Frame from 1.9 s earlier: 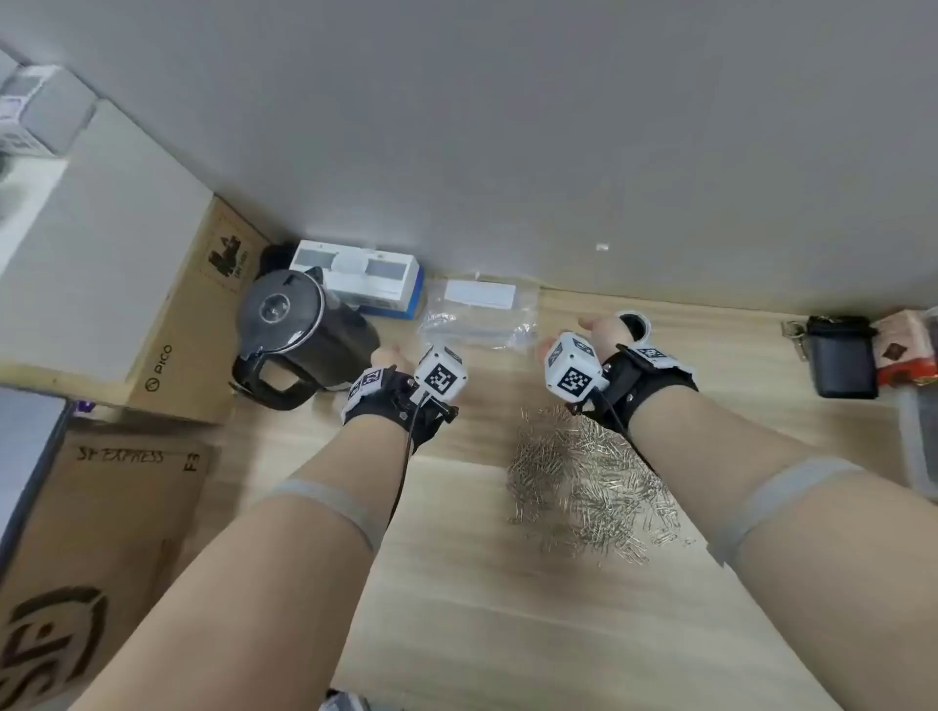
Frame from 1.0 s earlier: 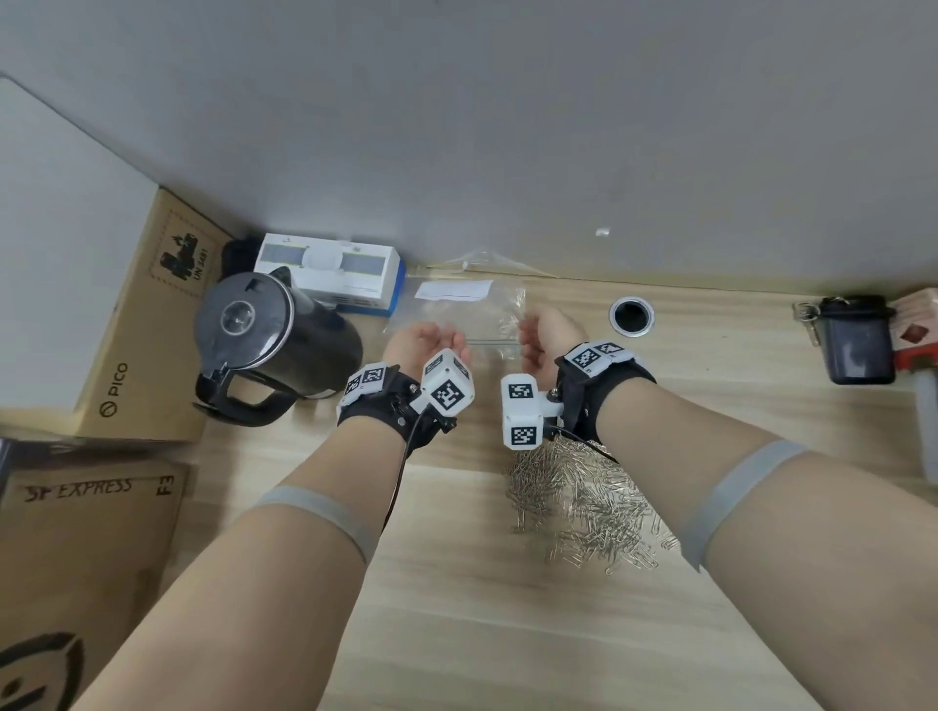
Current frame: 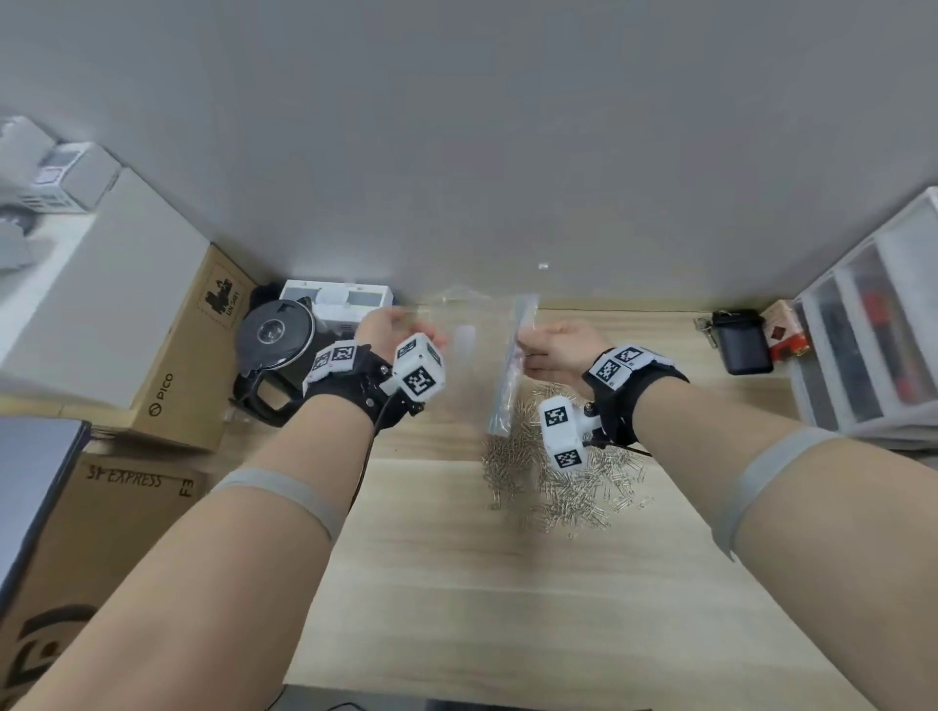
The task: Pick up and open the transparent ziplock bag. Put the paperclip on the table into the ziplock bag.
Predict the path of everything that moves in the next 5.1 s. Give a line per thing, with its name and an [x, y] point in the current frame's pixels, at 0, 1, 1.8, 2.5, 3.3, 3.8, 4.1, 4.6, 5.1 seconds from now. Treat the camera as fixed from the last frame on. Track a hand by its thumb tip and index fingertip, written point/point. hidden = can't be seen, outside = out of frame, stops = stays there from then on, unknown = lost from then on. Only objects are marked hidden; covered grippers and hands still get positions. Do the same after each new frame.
transparent ziplock bag: [472, 359] [508, 396] [511, 378] [503, 361] [503, 383] [510, 391] [508, 396] [504, 389] [476, 394]
left hand: [409, 310]/[426, 324] [489, 364]/[490, 368] [496, 308]/[492, 312] [519, 394]/[505, 328] [528, 421]/[504, 341] [534, 432]/[513, 347] [527, 448]/[509, 347] [519, 473]/[491, 317] [482, 443]/[466, 348]
right hand: [515, 339]/[519, 346] [507, 367]/[535, 373] [552, 344]/[534, 336] [540, 368]/[540, 355] [540, 378]/[546, 348] [517, 396]/[536, 384] [537, 384]/[537, 384] [526, 370]/[525, 374] [546, 375]/[559, 366]

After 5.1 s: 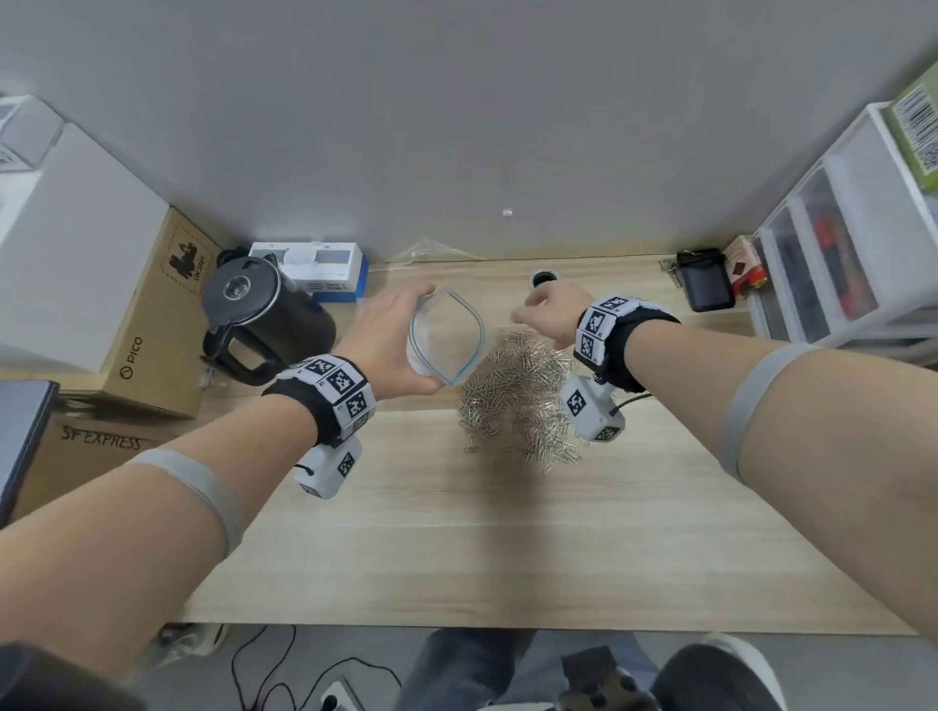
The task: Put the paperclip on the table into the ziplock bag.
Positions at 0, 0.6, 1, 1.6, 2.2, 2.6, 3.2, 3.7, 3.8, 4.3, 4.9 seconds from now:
transparent ziplock bag: [444, 337] [433, 397] [431, 395] [428, 398] [429, 408] [432, 412] [429, 399] [421, 397] [419, 398] [405, 412] [394, 425]
pile of silver paperclips: [519, 396] [510, 396] [502, 390] [496, 393] [501, 401] [510, 400] [507, 409] [507, 409] [506, 407] [477, 405] [456, 407]
left hand: [450, 379]/[430, 289] [436, 435]/[421, 357] [434, 432]/[420, 358] [434, 434]/[422, 364] [439, 446]/[417, 372] [438, 448]/[420, 370] [433, 434]/[425, 362] [420, 431]/[411, 362] [417, 433]/[408, 363] [406, 446]/[396, 377] [397, 458]/[387, 392]
right hand: [511, 313]/[525, 307] [550, 453]/[527, 366] [518, 431]/[513, 358] [501, 423]/[494, 377] [512, 412]/[499, 405] [501, 396]/[498, 389] [465, 398]/[443, 383] [557, 451]/[564, 375] [552, 450]/[554, 376] [510, 427]/[493, 398] [462, 442]/[463, 390]

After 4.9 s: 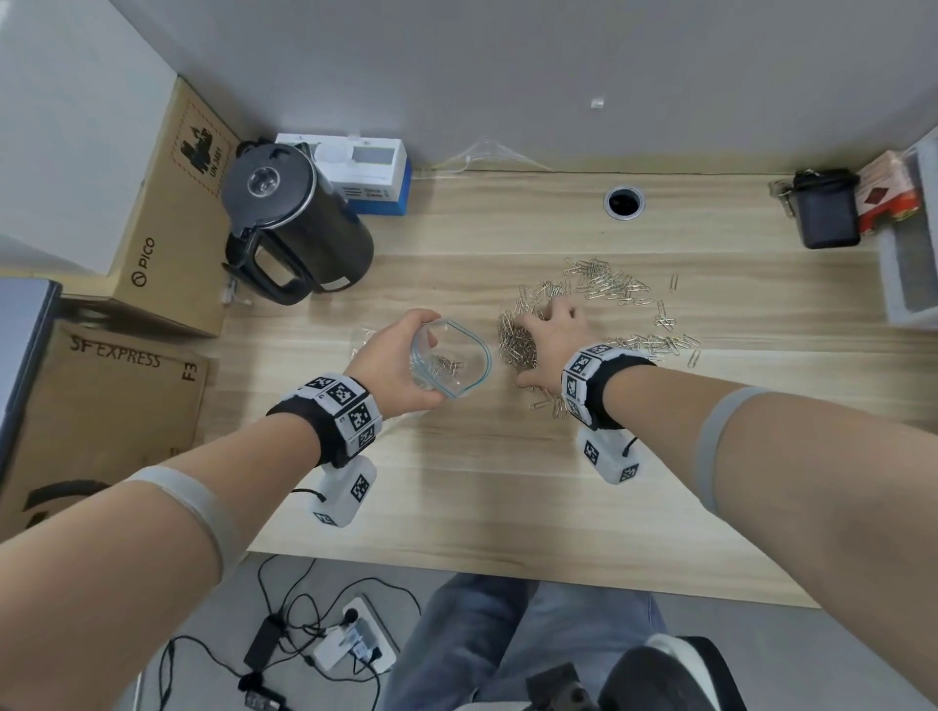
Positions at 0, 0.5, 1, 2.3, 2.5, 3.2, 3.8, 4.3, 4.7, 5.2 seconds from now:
transparent ziplock bag: [446, 359] [443, 362] [448, 363] [447, 379] [433, 383] [431, 379] [449, 360] [453, 358] [456, 360] [454, 375]
pile of silver paperclips: [525, 342] [515, 350] [539, 355] [550, 367] [535, 367] [559, 359] [563, 351] [570, 344] [572, 353] [556, 358]
left hand: [448, 396]/[438, 320] [446, 397]/[436, 322] [450, 398]/[441, 324] [444, 413]/[441, 353] [427, 414]/[424, 359] [432, 402]/[427, 347] [446, 384]/[437, 325] [448, 374]/[449, 315] [453, 378]/[456, 318] [457, 407]/[452, 328]
right hand: [517, 383]/[519, 324] [512, 393]/[496, 329] [544, 364]/[527, 362] [542, 347]/[524, 339] [517, 365]/[499, 345] [558, 351]/[546, 360] [525, 331]/[500, 315] [576, 275]/[570, 249] [565, 326]/[563, 323] [553, 394]/[541, 328]

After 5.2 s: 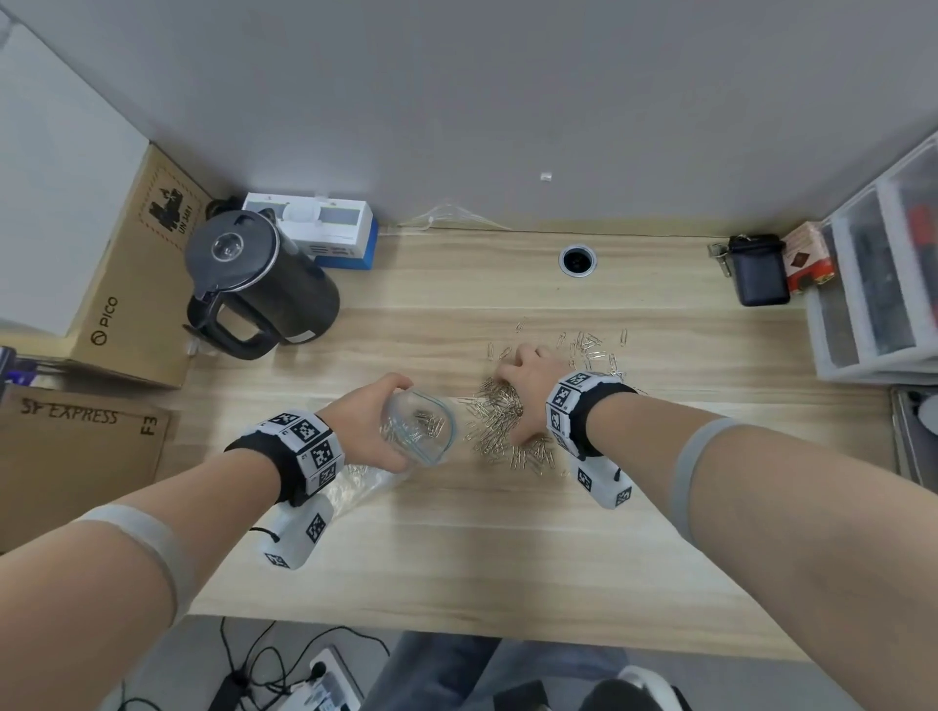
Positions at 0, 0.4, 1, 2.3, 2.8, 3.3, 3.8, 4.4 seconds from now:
transparent ziplock bag: [412, 431] [419, 429] [421, 430] [418, 439] [429, 439] [431, 435] [435, 432] [432, 446]
pile of silver paperclips: [506, 419] [504, 419] [496, 420] [569, 398] [536, 426] [534, 420] [523, 427] [520, 430]
left hand: [414, 465]/[412, 384] [435, 467]/[413, 383] [432, 465]/[420, 387] [430, 479]/[422, 388] [438, 474]/[429, 391] [438, 467]/[433, 398] [439, 460]/[438, 397] [430, 476]/[436, 413]
right hand: [510, 448]/[500, 381] [528, 471]/[514, 373] [504, 472]/[489, 383] [432, 443]/[423, 435] [562, 376]/[564, 363] [567, 351]/[586, 330] [520, 403]/[516, 391] [558, 403]/[558, 386]

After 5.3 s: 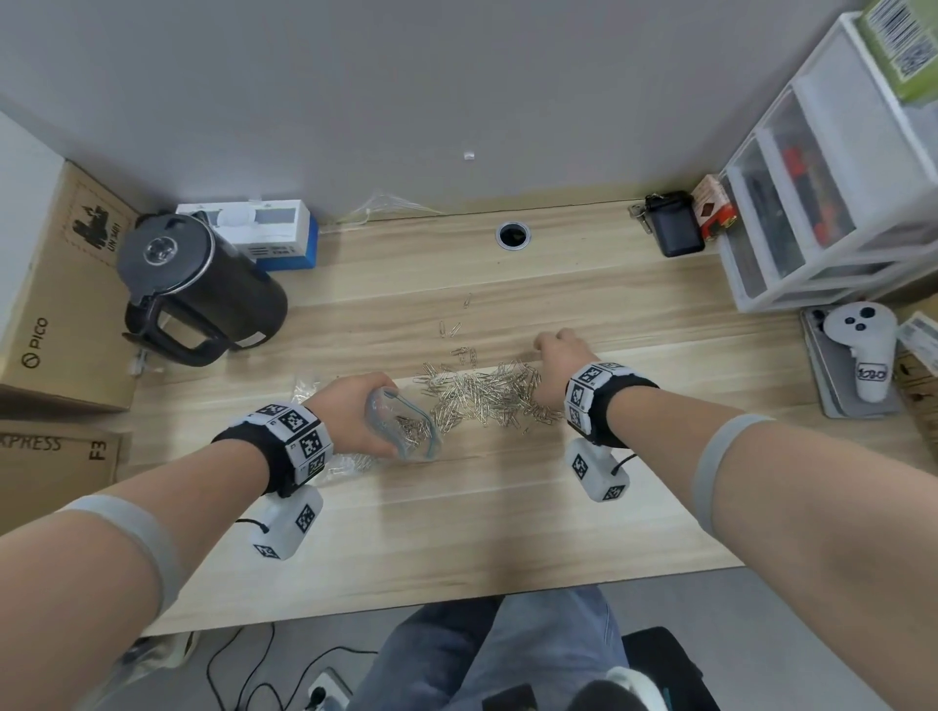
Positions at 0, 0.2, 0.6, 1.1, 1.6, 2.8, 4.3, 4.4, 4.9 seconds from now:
pile of silver paperclips: [488, 396] [491, 395] [480, 394] [488, 393] [486, 398] [462, 394] [447, 374] [455, 388] [455, 388]
right hand: [545, 394]/[541, 352] [569, 425]/[549, 359] [527, 414]/[506, 358] [597, 387]/[599, 367] [547, 414]/[533, 364] [486, 416]/[474, 377] [404, 441]/[391, 435] [422, 434]/[395, 436] [540, 436]/[522, 374]

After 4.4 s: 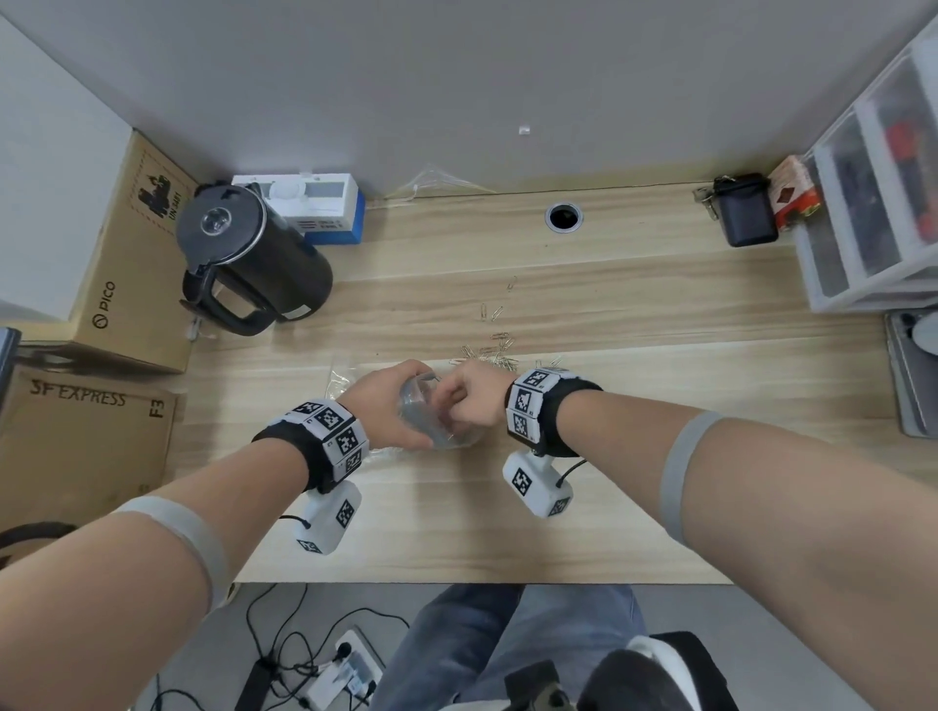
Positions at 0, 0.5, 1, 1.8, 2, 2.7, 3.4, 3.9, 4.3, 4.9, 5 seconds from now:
pile of silver paperclips: [491, 362] [491, 362] [491, 362] [494, 380] [491, 377] [482, 385] [483, 376] [477, 355] [479, 384] [477, 393] [479, 396]
left hand: [439, 445]/[434, 381] [433, 444]/[432, 377] [435, 441]/[433, 377] [431, 440]/[429, 381] [431, 439]/[429, 381] [433, 440]/[431, 380] [432, 438]/[431, 378] [435, 446]/[433, 385] [431, 438]/[434, 385] [424, 431]/[423, 379] [427, 429]/[424, 382]
right hand: [457, 418]/[430, 418] [577, 429]/[563, 364] [576, 409]/[562, 357] [533, 420]/[517, 365] [525, 399]/[506, 352] [505, 415]/[463, 368] [509, 386]/[497, 383] [432, 429]/[429, 419] [471, 358]/[461, 355] [469, 372]/[446, 354] [468, 379]/[451, 365]

